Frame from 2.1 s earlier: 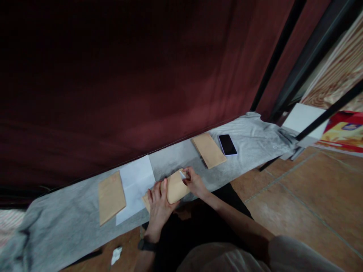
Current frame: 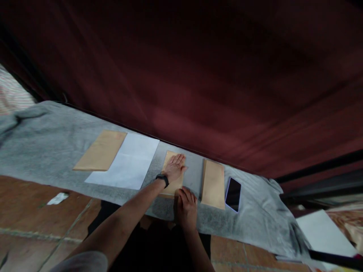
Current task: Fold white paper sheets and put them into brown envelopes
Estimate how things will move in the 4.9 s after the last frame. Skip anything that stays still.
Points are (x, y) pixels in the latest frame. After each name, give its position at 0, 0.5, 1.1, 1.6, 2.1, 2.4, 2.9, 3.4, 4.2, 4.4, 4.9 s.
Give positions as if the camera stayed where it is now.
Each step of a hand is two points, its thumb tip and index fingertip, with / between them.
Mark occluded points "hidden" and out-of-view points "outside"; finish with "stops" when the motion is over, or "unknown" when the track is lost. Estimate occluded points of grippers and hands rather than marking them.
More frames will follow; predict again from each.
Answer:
brown envelope: (172, 174) (173, 171) (172, 174) (172, 174) (171, 174) (172, 173) (172, 172) (173, 173) (174, 173) (174, 173) (177, 168)
left hand: (186, 168)/(187, 159) (179, 189)/(183, 179) (163, 197)/(168, 192) (160, 200)/(169, 194) (161, 200)/(168, 195) (163, 195)/(167, 192) (163, 200)/(169, 192) (163, 208)/(167, 193) (161, 205)/(166, 193) (162, 195)/(166, 187) (173, 192)/(171, 177)
right hand: (182, 198)/(177, 191) (181, 199)/(178, 192) (178, 198)/(175, 192) (177, 198)/(173, 192) (176, 200)/(173, 193) (177, 196)/(174, 192) (169, 209)/(169, 196) (176, 208)/(176, 195) (168, 206)/(170, 193) (169, 204)/(171, 193) (174, 197)/(175, 185)

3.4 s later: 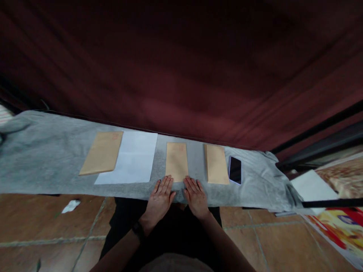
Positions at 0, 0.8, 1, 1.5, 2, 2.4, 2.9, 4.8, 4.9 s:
brown envelope: (176, 161) (177, 161) (177, 161) (180, 156) (188, 162) (183, 164) (183, 162) hidden (180, 152)
left hand: (174, 192)/(174, 180) (171, 191)/(174, 180) (170, 182)/(172, 175) (180, 177)/(176, 164) (182, 180)/(174, 167) (172, 180)/(172, 170) (190, 169)/(192, 161) unknown
right hand: (185, 190)/(183, 180) (178, 190)/(177, 179) (179, 189)/(178, 179) (181, 181)/(181, 171) (187, 178)/(184, 182) (185, 188)/(183, 179) (180, 191)/(181, 180) (191, 170)/(189, 162) (192, 172)/(188, 162)

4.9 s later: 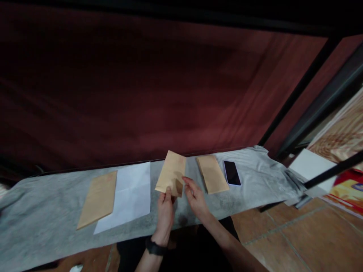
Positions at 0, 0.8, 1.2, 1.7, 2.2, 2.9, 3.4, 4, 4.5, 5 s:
brown envelope: (171, 174) (178, 186) stops
left hand: (170, 188)/(172, 187) (190, 208)/(188, 196) (185, 185)/(186, 176) (186, 183)/(185, 174) (186, 222)/(185, 203) (182, 225)/(183, 207) (186, 227)/(181, 206) (187, 228)/(182, 207) (187, 227)/(182, 208) (175, 210)/(171, 199)
right hand: (185, 189)/(180, 180) (188, 218)/(184, 207) (188, 218)/(182, 207) (188, 217)/(182, 206) (189, 218)/(183, 207) (185, 221)/(181, 206) (189, 220)/(184, 206) (189, 222)/(184, 208) (191, 221)/(186, 208) (190, 217)/(185, 206)

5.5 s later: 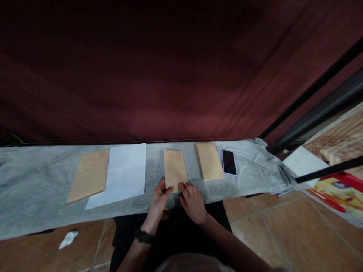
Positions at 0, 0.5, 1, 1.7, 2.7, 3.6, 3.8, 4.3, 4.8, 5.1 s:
brown envelope: (175, 169) (180, 164) (180, 172) (179, 167) (178, 168) (178, 170) (179, 169) (178, 169) (166, 161) (172, 169)
left hand: (174, 186)/(170, 181) (187, 188)/(179, 178) (175, 188)/(174, 181) (189, 181)/(189, 171) (186, 186)/(187, 174) (188, 208)/(187, 189) (189, 204)/(186, 188) (180, 194)/(184, 183) (170, 181)/(171, 179) (175, 185)/(173, 188)
right hand: (182, 196)/(179, 184) (192, 180)/(188, 182) (192, 191)/(189, 196) (185, 201)/(184, 191) (185, 200)/(184, 189) (191, 196)/(189, 185) (193, 192)/(192, 183) (194, 188)/(193, 181) (190, 185)/(186, 176) (184, 194)/(178, 184)

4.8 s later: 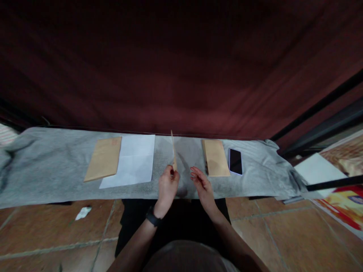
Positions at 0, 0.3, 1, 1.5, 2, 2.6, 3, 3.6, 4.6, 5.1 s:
brown envelope: (174, 153) (178, 161) stops
left hand: (176, 172)/(177, 170) (181, 176)/(179, 179) (190, 190)/(189, 180) (193, 197)/(187, 178) (192, 196)/(186, 181) (192, 197)/(187, 179) (192, 198)/(187, 178) (187, 193)/(184, 180) (183, 197)/(181, 180) (178, 195)/(175, 179)
right hand: (195, 178)/(192, 168) (188, 186)/(183, 176) (187, 191)/(183, 181) (190, 189)/(183, 181) (181, 182)/(176, 173) (179, 158)/(178, 150) (179, 164)/(179, 155) (182, 179)/(179, 170) (187, 192)/(184, 182) (188, 191)/(185, 181)

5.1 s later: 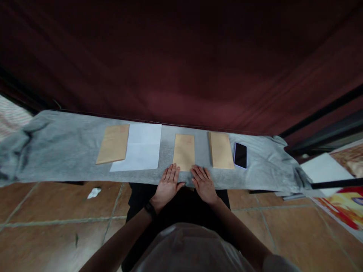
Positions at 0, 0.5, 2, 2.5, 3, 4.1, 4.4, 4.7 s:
brown envelope: (184, 152) (185, 151) (221, 148) (223, 149) (223, 149) stops
left hand: (183, 183)/(180, 167) (178, 179)/(178, 168) (219, 164)/(212, 157) (218, 157)/(213, 153) (218, 167)/(218, 157) (214, 166)/(215, 160) (174, 160)/(173, 151) (144, 156)/(136, 148)
right hand: (192, 180)/(190, 170) (190, 179)/(188, 169) (225, 167)/(219, 171) (233, 167)/(230, 169) (231, 168)/(229, 163) (234, 167)/(233, 167) (219, 177)/(217, 173) (199, 175)/(196, 170)

